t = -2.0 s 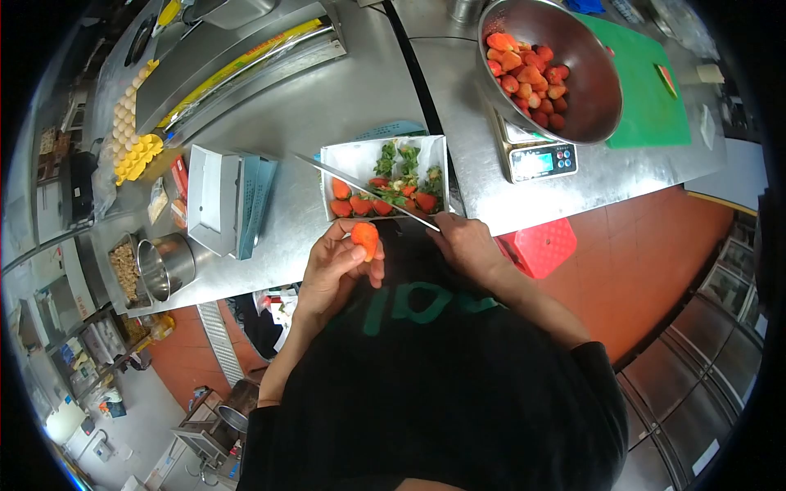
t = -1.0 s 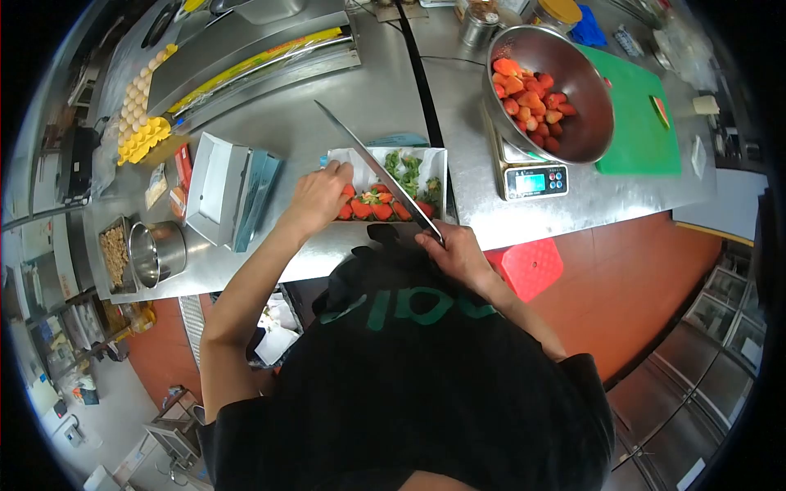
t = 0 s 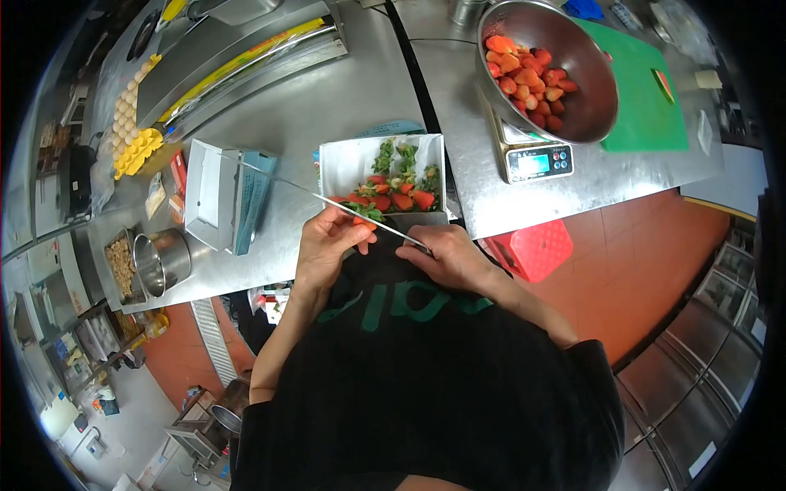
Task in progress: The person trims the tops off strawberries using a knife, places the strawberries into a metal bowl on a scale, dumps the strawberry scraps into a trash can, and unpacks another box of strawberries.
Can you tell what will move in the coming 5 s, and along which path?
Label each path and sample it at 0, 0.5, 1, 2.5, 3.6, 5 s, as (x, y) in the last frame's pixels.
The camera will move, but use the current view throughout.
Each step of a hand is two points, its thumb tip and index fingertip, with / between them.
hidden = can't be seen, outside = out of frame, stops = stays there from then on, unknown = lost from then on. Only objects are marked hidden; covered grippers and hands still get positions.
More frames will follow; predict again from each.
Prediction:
large chef's knife: (344, 207) (315, 222) (349, 190) (398, 146) (317, 213) (389, 188)
red strawberry: (336, 201) (336, 201) (336, 201) (358, 181) (347, 213) (399, 152)
left hand: (368, 229)/(364, 212) (367, 229)/(362, 208) (358, 239)/(355, 220) (362, 186)/(347, 183) (371, 233)/(362, 211) (406, 146)/(414, 137)
right hand: (402, 254)/(414, 250) (407, 252)/(416, 238) (422, 230)/(433, 224) (429, 224)/(436, 227) (414, 247)/(420, 230) (411, 227)/(423, 225)

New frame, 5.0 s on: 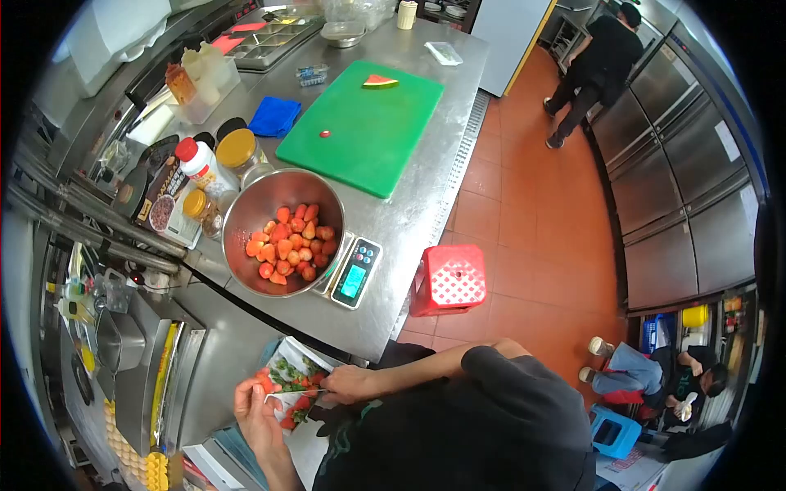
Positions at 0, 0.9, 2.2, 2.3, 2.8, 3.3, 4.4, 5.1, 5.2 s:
large chef's knife: (292, 393) (286, 375) (264, 400) (267, 405) (270, 438) (273, 423) (275, 374) (270, 423) (273, 416)
left hand: (256, 383)/(255, 375) (280, 422)/(272, 419) (301, 422)/(286, 409) (301, 420)/(286, 408) (293, 423)/(285, 413) (299, 425)/(287, 420) (301, 407)/(293, 401) (294, 418)/(287, 406) (301, 420)/(293, 409)
right hand: (326, 399)/(334, 390) (323, 392)/(330, 382) (324, 410)/(324, 401) (321, 409)/(321, 399) (332, 411)/(322, 401) (336, 402)/(331, 393) (326, 390)/(336, 385) (327, 414)/(329, 403) (329, 413)/(331, 402)

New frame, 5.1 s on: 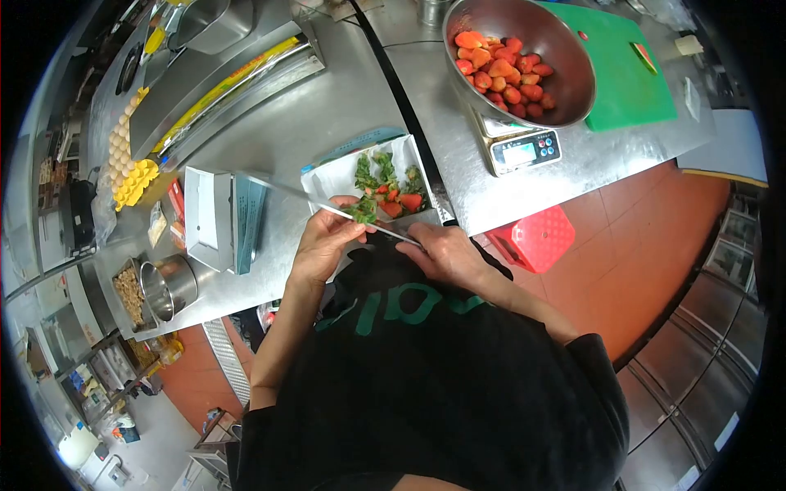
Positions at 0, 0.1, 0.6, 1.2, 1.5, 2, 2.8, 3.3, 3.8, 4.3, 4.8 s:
large chef's knife: (328, 206) (338, 202) (314, 219) (356, 196) (405, 222) (361, 168) (310, 221) (309, 226) (307, 229) (402, 227) (392, 150)
red strawberry: (357, 218) (366, 222) (357, 223) (346, 224) (446, 126) hidden hidden hidden hidden hidden hidden
red strawberry: hidden hidden hidden hidden hidden (343, 218) (353, 221) (372, 202) (398, 177) (435, 143) hidden
left hand: (361, 222)/(361, 204) (366, 230)/(365, 212) (372, 230)/(363, 214) (354, 233)/(346, 217) (447, 140)/(431, 98) (341, 224)/(344, 214) (358, 234)/(354, 216) (361, 232)/(357, 216) (366, 239)/(360, 219) (441, 148)/(431, 133) (403, 208)/(406, 199)
right hand: (402, 248)/(414, 238) (403, 249)/(417, 239) (403, 253)/(415, 238) (418, 241)/(430, 230) (408, 239)/(420, 231) (410, 228)/(422, 225) (397, 256)/(412, 246) (407, 253)/(413, 236) (406, 251)/(412, 233) (407, 240)/(416, 230) (426, 218)/(434, 219)

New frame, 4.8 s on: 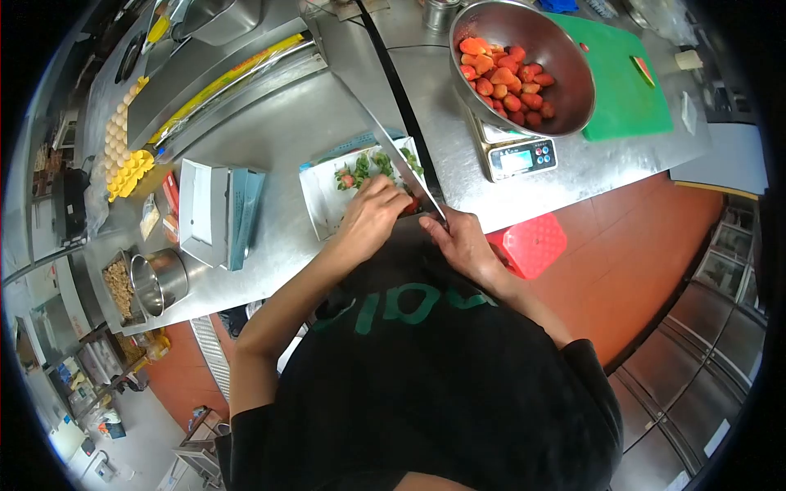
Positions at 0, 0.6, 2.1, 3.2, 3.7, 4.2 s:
large chef's knife: (393, 151) (390, 159) (306, 215) (361, 166) (368, 152) (366, 169)
red strawberry: (409, 206) (363, 193) hidden hidden hidden hidden
red strawberry: hidden (390, 209) hidden (355, 206) (354, 211) (350, 227)
left hand: (401, 209)/(405, 201) (369, 208)/(363, 188) (373, 229)/(364, 211) (362, 219)/(356, 191) (356, 201)/(359, 198) (351, 192)/(359, 225)
right hand: (424, 220)/(431, 222) (425, 229)/(434, 233) (399, 251)/(412, 240) (411, 231)/(423, 228) (401, 219)/(415, 219) (406, 226)/(411, 220)

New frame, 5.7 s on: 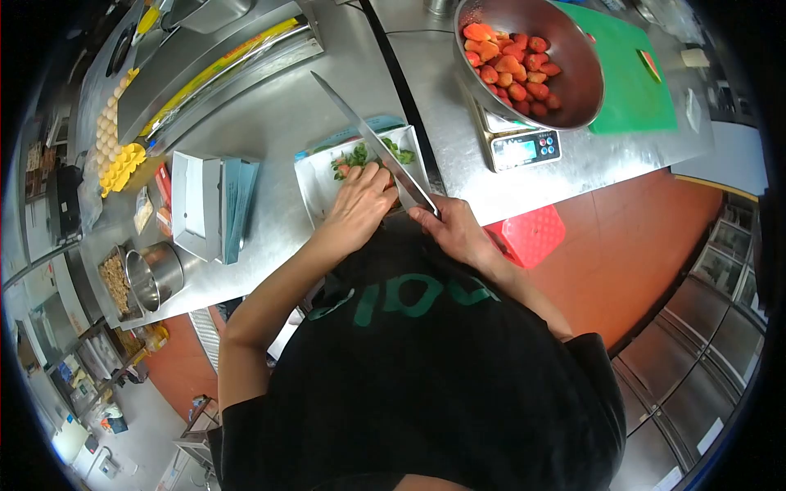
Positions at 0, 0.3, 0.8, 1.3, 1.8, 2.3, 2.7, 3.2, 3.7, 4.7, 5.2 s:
large chef's knife: (378, 147) (366, 157) (310, 195) (306, 211) (298, 208) (303, 189) (297, 205) (308, 194) (296, 213) (377, 150) (345, 185)
red strawberry: hidden (366, 196) (361, 211) (370, 208) hidden hidden hidden hidden hidden hidden hidden
red strawberry: hidden hidden hidden hidden hidden hidden hidden hidden hidden (388, 198) (368, 213)
left hand: (387, 203)/(389, 196) (376, 208)/(367, 190) (369, 220)/(364, 205) (362, 218)/(360, 197) (358, 220)/(352, 206) (354, 212)/(359, 194) (367, 223)/(364, 199) (362, 220)/(351, 201) (357, 216)/(353, 201) (391, 209)/(387, 192) (382, 220)/(372, 206)
right hand: (412, 211)/(421, 216) (411, 221)/(423, 222) (392, 242)/(408, 233) (398, 243)/(412, 229) (396, 246)/(406, 230) (390, 238)/(404, 224) (401, 240)/(407, 221) (404, 238)/(410, 223) (396, 246)/(407, 232) (418, 216)/(431, 217) (397, 236)/(406, 238)

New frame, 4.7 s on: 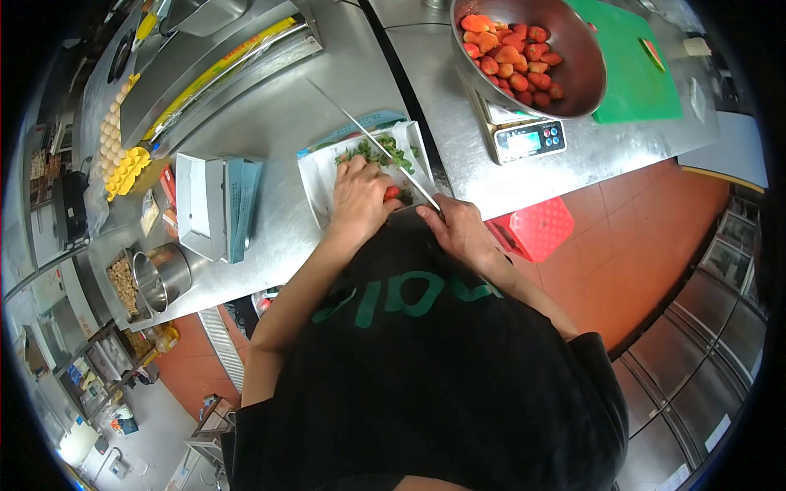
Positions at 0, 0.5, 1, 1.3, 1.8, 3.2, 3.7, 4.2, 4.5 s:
large chef's knife: (378, 145) (346, 181) (352, 161) (306, 200) (301, 218) (468, 187) (383, 109) (350, 110) hidden
white cardboard strawberry box: (366, 172) (366, 172) (366, 172) (366, 172) (366, 172) (366, 172) (368, 173) (338, 211) (283, 309)
red strawberry: (391, 193) (371, 208) (363, 213) (368, 208) hidden hidden hidden hidden hidden
translucent white packing strip: (405, 190) (405, 190) (405, 190) (405, 190) (405, 190) (405, 190) (401, 191) (398, 243) (211, 366)
left hand: (394, 204)/(389, 187) (385, 215)/(375, 202) (368, 216)/(363, 197) (374, 219)/(365, 201) (372, 222)/(366, 203) (389, 205)/(369, 157) (311, 213)/(298, 200) (276, 270)/(270, 254) (272, 366)/(266, 355)
right hand: (421, 211)/(434, 211) (400, 231)/(409, 233) (401, 223)/(411, 235) (396, 239)/(412, 230) (406, 238)/(414, 222) (529, 226)/(544, 215) (442, 167)/(458, 155) (416, 211)/(440, 205) (249, 335)/(242, 322)

